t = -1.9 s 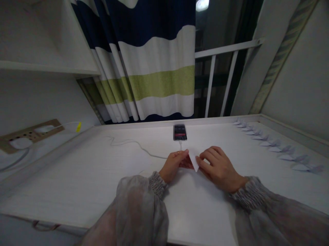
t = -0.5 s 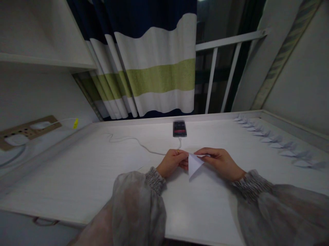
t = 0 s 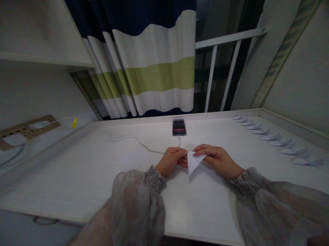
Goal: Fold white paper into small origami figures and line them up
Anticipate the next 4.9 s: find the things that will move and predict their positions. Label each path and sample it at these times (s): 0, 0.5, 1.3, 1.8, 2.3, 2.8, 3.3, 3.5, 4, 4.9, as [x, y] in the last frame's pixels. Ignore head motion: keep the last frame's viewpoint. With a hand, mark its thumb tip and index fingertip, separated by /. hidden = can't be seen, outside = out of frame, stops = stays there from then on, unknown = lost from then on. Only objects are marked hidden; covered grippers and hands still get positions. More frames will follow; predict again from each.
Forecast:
left hand: [190, 152]/[190, 157] [193, 153]/[191, 156] [195, 157]/[193, 159] [195, 158]/[193, 158] [195, 157]/[193, 159] [191, 154]/[191, 156] [189, 150]/[188, 151] [190, 151]/[187, 151] [192, 152]/[189, 153] [194, 156]/[193, 157]
right hand: [200, 156]/[194, 157] [203, 157]/[192, 158] [194, 157]/[194, 164] [194, 157]/[193, 164] [194, 157]/[194, 164] [195, 155]/[194, 160] [199, 151]/[195, 151] [198, 151]/[194, 150] [198, 151]/[195, 154] [194, 155]/[194, 159]

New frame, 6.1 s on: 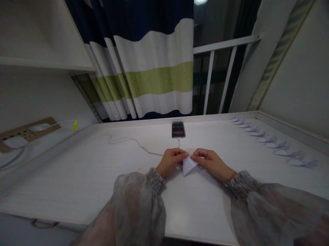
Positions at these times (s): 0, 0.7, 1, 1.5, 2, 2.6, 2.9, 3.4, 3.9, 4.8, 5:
folded white paper: [188, 165] [190, 166] [191, 167] [195, 163] [193, 168] [193, 163] [193, 171] [191, 162] [190, 152] [194, 153] [193, 157]
left hand: [190, 155]/[189, 157] [191, 157]/[189, 158] [190, 157]/[189, 154] [187, 152]/[188, 154] [192, 159]/[190, 161] [189, 156]/[188, 158] [194, 162]/[191, 164] [188, 155]/[186, 157] [186, 148]/[184, 150] [186, 148]/[187, 154] [190, 150]/[187, 154]
right hand: [191, 157]/[195, 161] [193, 157]/[194, 161] [193, 157]/[195, 161] [198, 153]/[200, 158] [193, 159]/[194, 162] [199, 152]/[200, 157] [192, 161]/[192, 164] [201, 152]/[203, 156] [189, 153]/[195, 160] [193, 151]/[196, 161] [192, 153]/[195, 162]

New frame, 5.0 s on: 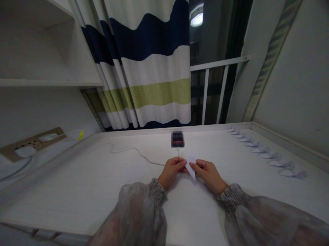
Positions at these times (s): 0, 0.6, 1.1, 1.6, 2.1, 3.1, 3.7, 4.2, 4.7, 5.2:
folded white paper: [191, 167] [192, 155] [192, 155] [191, 161] [191, 161] [191, 161] [191, 160] [191, 159] [192, 157] [194, 159]
left hand: [188, 161]/[186, 164] [192, 158]/[190, 158] [192, 158]/[189, 157] [191, 158]/[189, 159] [191, 160]/[189, 159] [192, 158]/[190, 160] [191, 157]/[190, 160] [193, 160]/[188, 158] [196, 163]/[189, 154] [188, 155]/[187, 156]
right hand: [190, 163]/[193, 172] [193, 160]/[191, 161] [190, 160]/[191, 162] [190, 163]/[191, 162] [190, 163]/[191, 162] [191, 162]/[192, 162] [191, 162]/[192, 162] [193, 162]/[193, 161] [193, 162]/[192, 157] [196, 162]/[192, 161]

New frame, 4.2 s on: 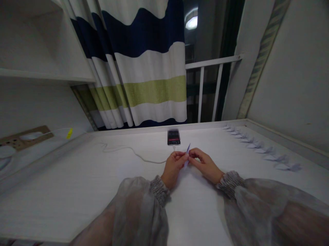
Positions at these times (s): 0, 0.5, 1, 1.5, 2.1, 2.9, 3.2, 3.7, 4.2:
folded white paper: [187, 155] [188, 153] [190, 155] [193, 162] [194, 164] [190, 162] stops
left hand: [188, 155]/[184, 155] [192, 159]/[185, 150] [183, 151]/[183, 152] [189, 155]/[192, 154] [192, 157]/[191, 156] [187, 154]/[188, 155] stops
right hand: [189, 158]/[189, 158] [189, 158]/[187, 154] [192, 159]/[188, 158] [195, 159]/[187, 154] [192, 159]/[187, 157] [195, 159]/[188, 156] [197, 160]/[186, 159] [191, 152]/[189, 153] [188, 156]/[189, 158]

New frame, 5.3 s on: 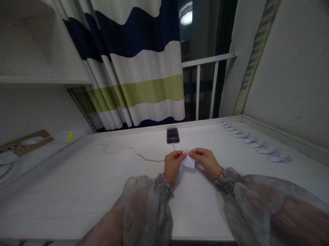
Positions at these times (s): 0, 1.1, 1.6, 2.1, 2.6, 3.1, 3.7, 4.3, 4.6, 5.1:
left hand: [188, 154]/[186, 154] [184, 151]/[183, 154] [187, 153]/[186, 155] [189, 155]/[184, 151] [186, 155]/[180, 151] [185, 155]/[177, 150] [192, 161]/[185, 154] [189, 156]/[187, 157] [185, 153]/[183, 154] [185, 152]/[184, 153]

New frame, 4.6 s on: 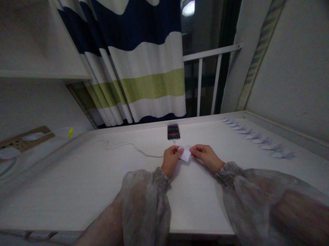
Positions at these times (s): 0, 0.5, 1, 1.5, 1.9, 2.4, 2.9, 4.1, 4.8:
folded white paper: [185, 154] [185, 151] [185, 152] [188, 155] [186, 153] [184, 153] [185, 153] [187, 162] [187, 161]
left hand: [185, 149]/[183, 150] [186, 147]/[184, 149] [181, 146]/[180, 148] [186, 156]/[186, 151] [186, 158]/[186, 150] [184, 153]/[181, 154] [185, 154]/[182, 155] [187, 166]/[185, 166] [186, 165]/[184, 168]
right hand: [189, 150]/[192, 154] [190, 147]/[191, 150] [187, 152]/[191, 149] [190, 153]/[188, 151] [191, 154]/[188, 150] [188, 157]/[188, 154] [188, 157]/[190, 157] [193, 166]/[193, 166] [191, 165]/[192, 169]

